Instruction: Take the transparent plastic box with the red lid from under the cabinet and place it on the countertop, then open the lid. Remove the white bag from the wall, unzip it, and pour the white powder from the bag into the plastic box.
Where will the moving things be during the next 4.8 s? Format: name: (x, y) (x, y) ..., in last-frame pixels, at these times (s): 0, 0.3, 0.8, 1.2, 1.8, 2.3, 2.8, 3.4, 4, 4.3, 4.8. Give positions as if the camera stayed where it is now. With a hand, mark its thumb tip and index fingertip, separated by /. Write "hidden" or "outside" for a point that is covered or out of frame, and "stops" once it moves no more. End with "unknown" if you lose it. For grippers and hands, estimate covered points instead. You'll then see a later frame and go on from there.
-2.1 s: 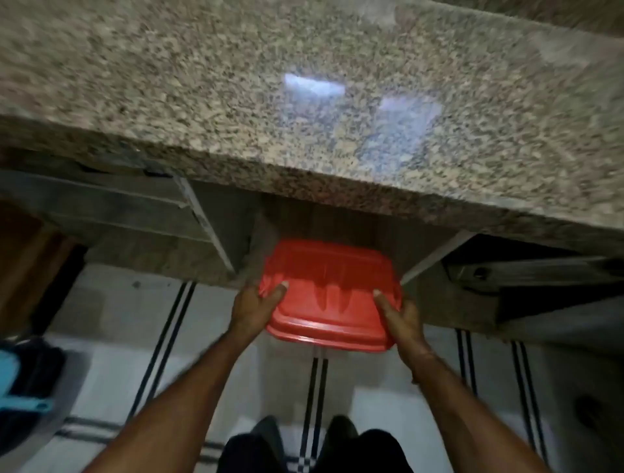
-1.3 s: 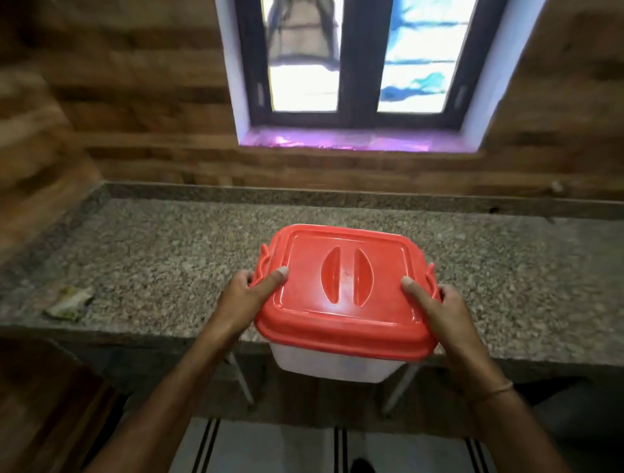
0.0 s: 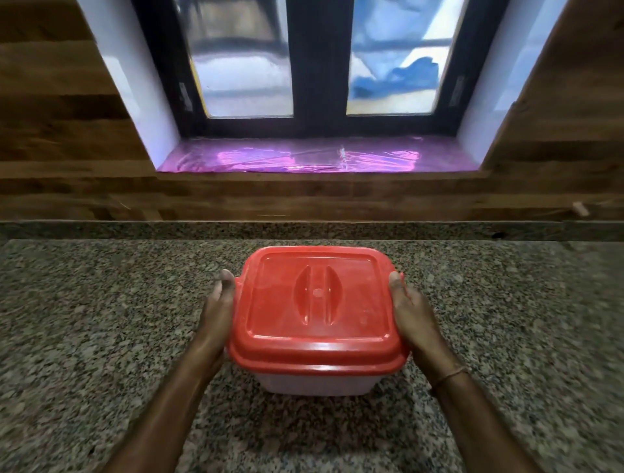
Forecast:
red plastic lid: (318, 306) (318, 306) (319, 307) (318, 296) (464, 284) (452, 337) (432, 343) (459, 318) stops
left hand: (233, 271)/(239, 277) (263, 285)/(251, 275) (264, 280)/(239, 266) (253, 273)/(225, 254) (405, 252)/(370, 231) (446, 301)/(395, 258) (453, 300)/(401, 257) (288, 313)/(243, 271) outside outside unknown
right hand: (392, 270)/(380, 307) (414, 282)/(393, 310) (389, 288)/(394, 284) (381, 285)/(397, 275) (544, 294)/(544, 290) (521, 330)/(530, 327) (511, 341)/(527, 335) (373, 254)/(371, 250) outside outside outside

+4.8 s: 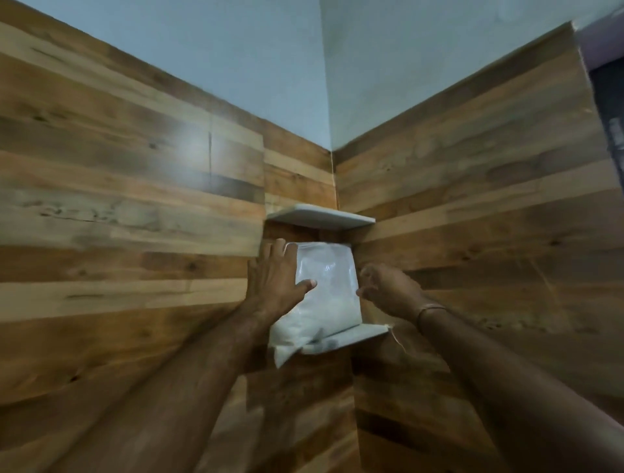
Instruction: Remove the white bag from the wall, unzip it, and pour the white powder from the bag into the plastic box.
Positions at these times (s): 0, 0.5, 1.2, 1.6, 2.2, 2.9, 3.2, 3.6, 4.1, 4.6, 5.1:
white zip bag: (318, 297) (324, 300) (354, 293) (457, 467) hidden hidden hidden hidden hidden hidden hidden
left hand: (318, 277)/(297, 245) (285, 241)/(283, 240) (287, 228)/(287, 229) (397, 388)/(399, 392) unknown
right hand: (358, 290)/(364, 279) (323, 251)/(309, 232) (368, 242)/(375, 245) (542, 403)/(564, 417) unknown

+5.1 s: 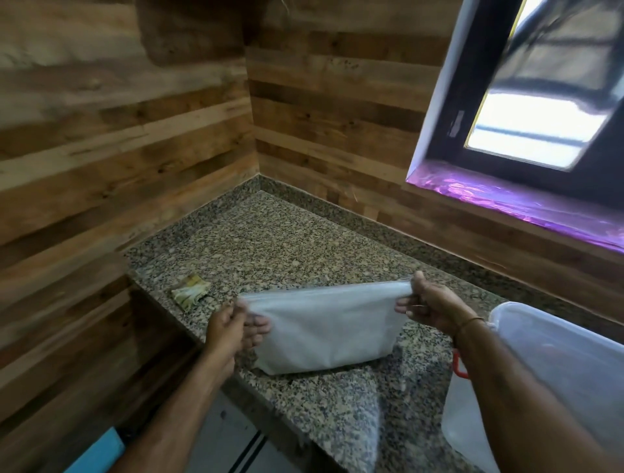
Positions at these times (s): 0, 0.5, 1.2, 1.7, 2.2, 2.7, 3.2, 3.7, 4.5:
white zip bag: (328, 327) (327, 331) (320, 334) (320, 331) (308, 333) (309, 338) (365, 254) (594, 312) (614, 376)
left hand: (245, 297)/(259, 314) (258, 315)/(265, 307) (263, 329)/(269, 329) (259, 313)/(268, 312) (268, 315)/(270, 318) (273, 316)/(270, 325) (325, 224)/(323, 235) (536, 272)/(540, 279) (602, 427)/(538, 319)
right hand: (414, 271)/(404, 293) (406, 292)/(398, 288) (390, 303)/(387, 306) (375, 296)/(392, 316) (348, 303)/(358, 316) (359, 314)/(368, 328) (451, 243)/(447, 247) outside outside

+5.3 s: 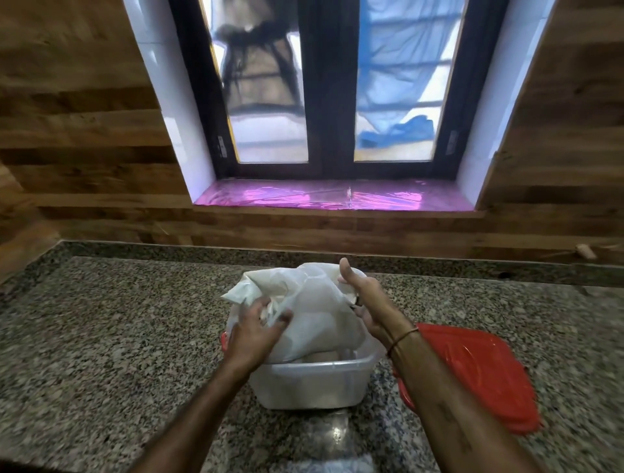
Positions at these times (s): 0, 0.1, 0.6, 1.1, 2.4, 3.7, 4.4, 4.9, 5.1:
white zip bag: (304, 308) (304, 310) (301, 306) (305, 311) (312, 312) (302, 312) (318, 308) stops
left hand: (292, 313)/(276, 297) (270, 301)/(276, 296) (262, 309)/(256, 282) (264, 294)/(245, 285) (278, 279)/(273, 280) (254, 297)/(237, 304) (305, 266)/(306, 276) (318, 260)/(315, 265) (317, 257)/(311, 264)
right hand: (341, 263)/(332, 276) (337, 262)/(332, 277) (343, 266)/(341, 266) (335, 274)/(331, 267) (333, 267)/(330, 262) (331, 269)/(339, 268) (348, 274)/(347, 278) (345, 264)/(343, 268) (354, 261)/(358, 265)

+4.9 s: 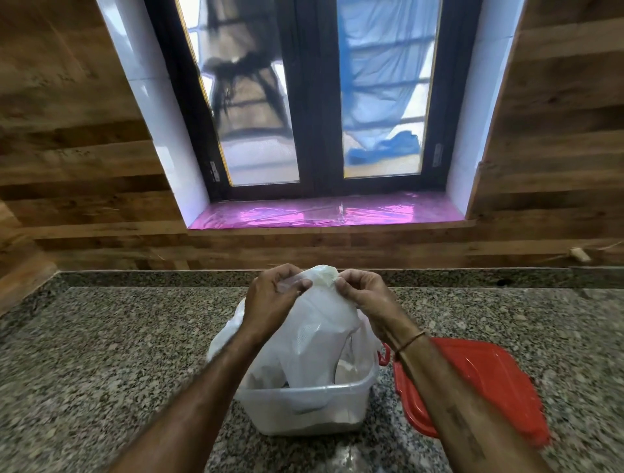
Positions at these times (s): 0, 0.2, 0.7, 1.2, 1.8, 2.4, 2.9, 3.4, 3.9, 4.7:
left hand: (307, 280)/(305, 285) (307, 277)/(301, 284) (307, 288)/(301, 294) (334, 268)/(328, 273) (340, 261)/(331, 267) (323, 259)/(327, 265) (319, 275)/(315, 279) (323, 279)/(313, 287) (310, 260)/(302, 275) (284, 300)/(279, 297)
right hand: (334, 282)/(334, 286) (344, 278)/(348, 282) (340, 281)/(345, 288) (332, 280)/(343, 289) (333, 298)/(353, 303) (339, 293)/(355, 304) (344, 266)/(340, 264) (331, 268)/(335, 276) (358, 257)/(351, 248) (346, 267)/(345, 270)

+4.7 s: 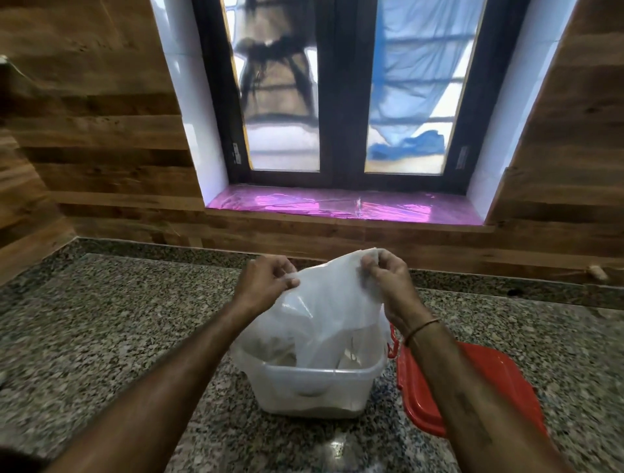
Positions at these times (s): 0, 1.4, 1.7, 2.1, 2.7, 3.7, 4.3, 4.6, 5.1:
white zip bag: (322, 310) (307, 298) (307, 288) (307, 288) (312, 286) (320, 298) (319, 303) (311, 293) (316, 295)
left hand: (299, 283)/(294, 279) (255, 256)/(249, 258) (272, 287)/(265, 273) (258, 310)/(257, 320) (275, 280)/(233, 250) (268, 267)/(254, 240) (275, 261)/(275, 259) (254, 264)/(257, 261) (259, 280)/(260, 271)
right hand: (363, 257)/(362, 259) (275, 246)/(281, 247) (290, 233)/(298, 240) (300, 227)/(306, 236) (295, 220)/(298, 232) (306, 234)/(315, 242) (301, 242)/(304, 254) (322, 281)/(322, 263) (363, 246)/(380, 243)

